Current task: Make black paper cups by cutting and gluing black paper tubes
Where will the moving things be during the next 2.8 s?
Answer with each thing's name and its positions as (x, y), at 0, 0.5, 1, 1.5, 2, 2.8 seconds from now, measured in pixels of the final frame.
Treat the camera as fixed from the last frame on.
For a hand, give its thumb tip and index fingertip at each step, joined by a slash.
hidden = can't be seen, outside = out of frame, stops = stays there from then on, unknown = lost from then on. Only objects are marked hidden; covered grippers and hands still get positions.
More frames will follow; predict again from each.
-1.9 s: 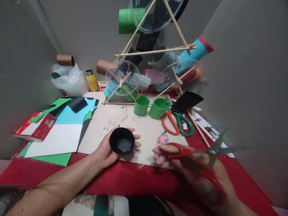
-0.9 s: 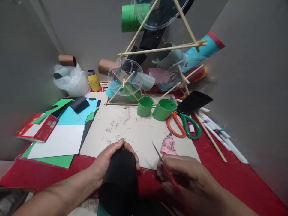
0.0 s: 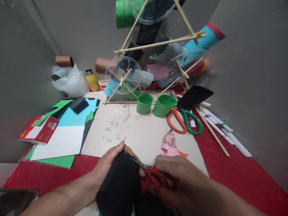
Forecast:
black paper cup: (118, 184) (118, 184) (118, 184) (118, 184) (123, 187) (121, 191)
red-handled scissors: (150, 170) (149, 171) (149, 171) (150, 171) (149, 171) (151, 176)
left hand: (123, 141)/(131, 158) (123, 142)/(131, 159) (124, 142)/(131, 159) (124, 142)/(132, 161) (125, 141)/(137, 163) (130, 143)/(139, 170)
right hand: (154, 185)/(158, 187) (154, 186)/(156, 187) (154, 185)/(156, 189) (159, 180)/(167, 190) (159, 184)/(166, 185) (160, 188)/(163, 195)

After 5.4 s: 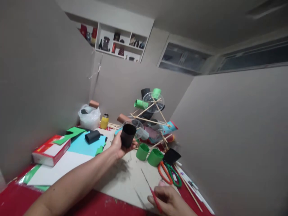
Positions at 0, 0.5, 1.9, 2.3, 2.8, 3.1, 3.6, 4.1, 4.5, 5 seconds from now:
black paper cup: (128, 136) (128, 150) (137, 172) (137, 177) (139, 179) (140, 179) (139, 180) (142, 167) (137, 168) (134, 177)
left hand: (123, 131)/(134, 136) (123, 143)/(135, 150) (126, 154)/(134, 163) (130, 164)/(134, 164) (130, 167)/(135, 164) (131, 169)/(136, 164) (131, 169)/(135, 166) (125, 161)/(125, 154) (125, 161)/(127, 153) (127, 160)/(134, 164)

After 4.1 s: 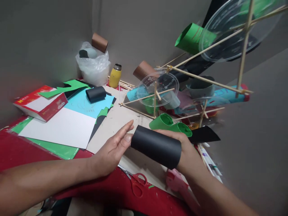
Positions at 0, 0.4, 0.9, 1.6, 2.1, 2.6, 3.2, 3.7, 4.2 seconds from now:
black paper cup: (156, 147) (147, 146) (139, 156) (137, 161) (138, 159) (137, 163) (138, 162) (138, 161) (138, 149)
left hand: (130, 134)/(132, 122) (130, 134)/(135, 122) (133, 132)/(142, 137) (132, 132)/(140, 136) (130, 129)/(141, 137) (131, 131)/(143, 138) (130, 129)/(142, 138) (130, 130)/(141, 137) (130, 127)/(136, 129)
right hand: (155, 143)/(145, 141) (149, 146)/(142, 149) (146, 152)/(135, 142) (141, 153)/(132, 144) (141, 150)/(132, 141) (137, 156)/(129, 148) (139, 154)/(129, 147) (138, 154)/(127, 147) (151, 149)/(134, 134)

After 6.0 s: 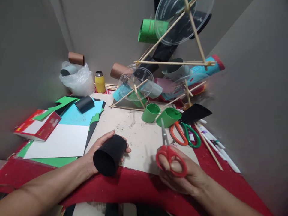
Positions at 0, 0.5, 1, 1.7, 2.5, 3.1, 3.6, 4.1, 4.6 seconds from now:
black paper cup: (110, 155) (114, 165) (113, 168) (114, 171) (115, 171) (115, 170) (116, 169) (117, 170) (121, 158)
red-handled scissors: (167, 148) (153, 165) (146, 166) (142, 169) (141, 168) (142, 167) (143, 167) (143, 167) (158, 183)
left hand: (115, 132)/(124, 142) (119, 141)/(124, 146) (116, 141)/(126, 149) (120, 143)/(126, 149) (120, 144)/(128, 149) (122, 144)/(129, 150) (122, 143)/(129, 151) (123, 144)/(129, 149) (120, 138)/(127, 139)
right hand: (173, 164)/(170, 171) (145, 178)/(163, 180) (145, 174)/(160, 176) (146, 177)/(151, 178) (149, 175)/(159, 179) (151, 172)/(160, 177) (148, 177)/(159, 181) (149, 174)/(159, 178) (152, 191)/(146, 177)

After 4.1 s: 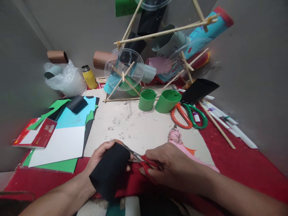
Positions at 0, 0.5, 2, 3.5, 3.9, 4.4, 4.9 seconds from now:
black paper cup: (110, 170) (117, 156) (121, 148) (106, 186) stops
red-handled scissors: (142, 160) (154, 181) (158, 196) (141, 166) stops
left hand: (114, 142)/(121, 146) (114, 135)/(121, 135) (110, 138)/(116, 138) (112, 143)/(119, 154) (112, 145)/(120, 155) (113, 144)/(119, 154) (114, 144)/(120, 155)
right hand: (148, 167)/(158, 171) (145, 190)/(139, 175) (154, 195)/(143, 175) (146, 177)/(160, 179) (148, 178)/(159, 180) (148, 176)/(160, 179) (150, 175)/(160, 180)

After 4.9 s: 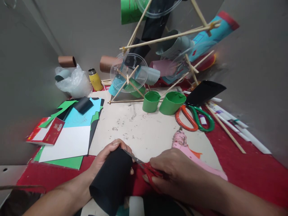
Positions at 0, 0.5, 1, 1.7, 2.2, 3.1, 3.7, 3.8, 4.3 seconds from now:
black paper cup: (111, 181) (113, 182) (115, 183) (109, 160) (119, 156) (131, 170) (131, 161) (130, 160) (114, 162)
red-handled scissors: (144, 166) (145, 165) (145, 165) (152, 156) (163, 179) (148, 197) (146, 188) (144, 183) (169, 169)
left hand: (118, 142)/(124, 153) (121, 144)/(125, 156) (122, 145)/(126, 156) (114, 133)/(124, 138) (116, 136)/(125, 140) (120, 138)/(129, 142) (112, 135)/(123, 144) (114, 137)/(124, 144) (112, 134)/(123, 142)
right hand: (154, 175)/(163, 180) (156, 176)/(166, 181) (157, 174)/(166, 180) (152, 166)/(173, 171) (151, 198)/(144, 179) (151, 198)/(157, 197) (155, 191)/(148, 185) (152, 189)/(147, 184) (152, 187)/(158, 181)

